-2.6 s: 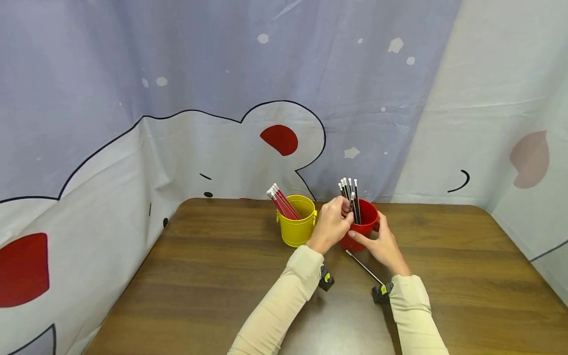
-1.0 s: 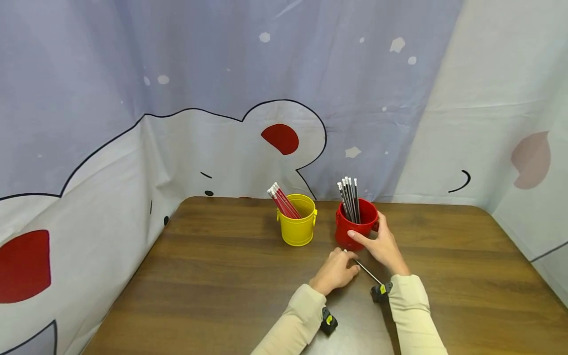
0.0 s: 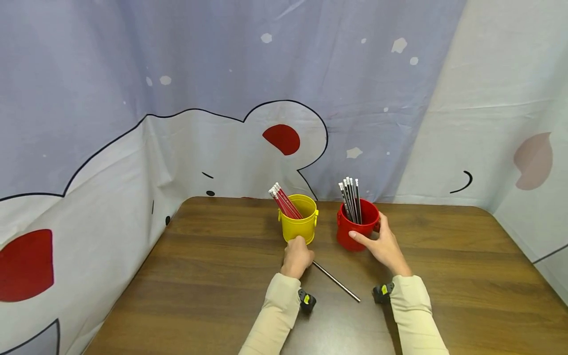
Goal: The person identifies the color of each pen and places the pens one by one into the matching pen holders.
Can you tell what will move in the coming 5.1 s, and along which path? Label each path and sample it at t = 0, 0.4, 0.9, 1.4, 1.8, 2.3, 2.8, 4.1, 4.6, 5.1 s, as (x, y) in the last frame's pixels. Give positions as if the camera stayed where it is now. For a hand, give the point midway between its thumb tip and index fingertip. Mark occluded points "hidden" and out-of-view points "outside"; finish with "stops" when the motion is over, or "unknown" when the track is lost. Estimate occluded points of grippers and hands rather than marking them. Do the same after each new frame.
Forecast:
black pencil with white eraser: (332, 278) (326, 297) (328, 302) (332, 298) (332, 287) (333, 278) (335, 266) (336, 248) (335, 246) (338, 222)
left hand: (307, 253) (316, 257) (321, 258) (325, 256) (326, 251) (329, 240) (330, 230) (340, 225) (337, 222) (340, 200)

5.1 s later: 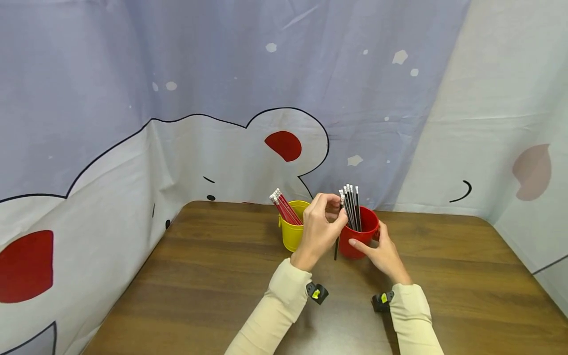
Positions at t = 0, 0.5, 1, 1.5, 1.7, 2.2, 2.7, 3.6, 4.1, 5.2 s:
black pencil with white eraser: (339, 228) (345, 206) (350, 193) (353, 191) (352, 193) (354, 201) (355, 212) hidden hidden hidden
left hand: (341, 206) (348, 183) (354, 171) (356, 169) (355, 171) (354, 179) (352, 194) (345, 207) (331, 222) (322, 235)

